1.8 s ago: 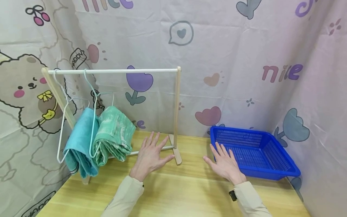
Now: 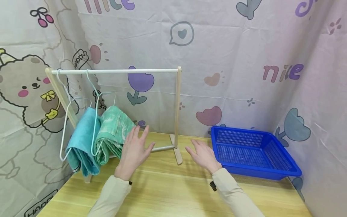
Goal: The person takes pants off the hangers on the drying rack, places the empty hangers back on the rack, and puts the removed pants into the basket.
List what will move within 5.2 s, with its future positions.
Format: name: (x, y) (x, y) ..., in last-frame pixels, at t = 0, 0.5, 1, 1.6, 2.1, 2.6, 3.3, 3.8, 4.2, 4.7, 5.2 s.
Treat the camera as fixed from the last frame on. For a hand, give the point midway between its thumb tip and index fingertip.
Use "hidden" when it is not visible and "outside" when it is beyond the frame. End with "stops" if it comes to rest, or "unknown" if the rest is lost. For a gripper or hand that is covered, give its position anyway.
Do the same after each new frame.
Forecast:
green tie-dye pants: (113, 133) (113, 133) (113, 133) (113, 133) (118, 129) (118, 129) (120, 132) (122, 131) (124, 130) (130, 124) (134, 124)
mint green hanger: (98, 97) (98, 97) (98, 97) (98, 97) (100, 97) (100, 96) (102, 97) (104, 97) (107, 97) (110, 93) (114, 91)
left hand: (147, 136) (132, 130) (110, 126) (90, 125) (91, 121) (93, 122) (96, 123) (94, 122) (97, 121) (100, 119) (103, 119)
right hand: (185, 144) (177, 141) (174, 135) (174, 120) (173, 110) stops

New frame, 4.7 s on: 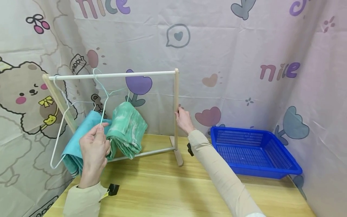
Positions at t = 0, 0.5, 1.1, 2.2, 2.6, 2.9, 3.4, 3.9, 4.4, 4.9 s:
green tie-dye pants: (127, 130) (131, 128) (132, 126) (147, 139) (149, 139) (149, 139) (151, 139) (150, 134) (151, 131) (154, 127)
mint green hanger: (107, 98) (112, 96) (114, 95) (134, 106) (136, 106) (137, 106) (133, 106) (131, 108) (132, 111) (136, 115)
left hand: (99, 123) (101, 123) (104, 126) (121, 135) (124, 135) (125, 135) (122, 135) (120, 137) (122, 138) (124, 140)
right hand: (172, 112) (172, 113) (172, 113) (165, 136) (159, 143) (154, 148) (156, 139) (158, 129) (158, 124) (160, 121)

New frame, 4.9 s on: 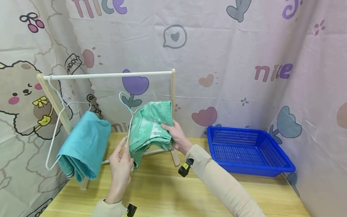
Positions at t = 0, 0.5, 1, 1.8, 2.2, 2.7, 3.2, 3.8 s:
green tie-dye pants: (151, 127) (154, 125) (158, 121) (165, 118) (168, 119) (176, 123) (187, 125) (200, 126)
mint green hanger: (133, 115) (135, 117) (135, 118) (138, 120) (133, 122) (131, 120) stops
right hand: (157, 121) (161, 119) (166, 115) (174, 109) (174, 108) (178, 109) (190, 104) (202, 100)

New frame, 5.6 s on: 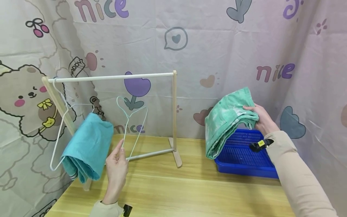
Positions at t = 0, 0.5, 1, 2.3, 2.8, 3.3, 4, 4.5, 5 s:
green tie-dye pants: (229, 119) hidden hidden hidden hidden (243, 149) stops

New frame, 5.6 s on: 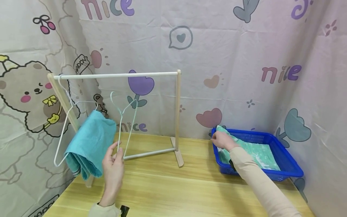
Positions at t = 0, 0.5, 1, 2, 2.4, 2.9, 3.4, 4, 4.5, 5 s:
mint green hanger: (122, 115) (124, 114) (123, 112) (117, 107) (107, 100) (100, 93) (102, 98) (103, 101) stops
left hand: (116, 145) (114, 144) (112, 143) (105, 139) (99, 134) (93, 124) (97, 120) (104, 124) (103, 128) (89, 129)
right hand: (208, 142) (193, 138) (178, 124) (173, 115) stops

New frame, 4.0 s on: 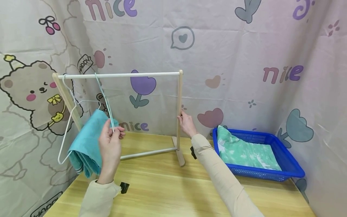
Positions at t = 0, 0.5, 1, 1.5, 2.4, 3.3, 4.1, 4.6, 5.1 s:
white hanger: (76, 106) (76, 106) (76, 106) (76, 106) (78, 106) (78, 100) (80, 105) (92, 109) (101, 112)
turquoise blue pants: (89, 142) (89, 142) (89, 142) (89, 142) (99, 140) (103, 133) (102, 138) (112, 143) (119, 144)
left hand: (107, 123) (106, 126) (92, 127) (65, 129) (69, 129) (69, 124) (69, 132) (80, 135) (90, 134)

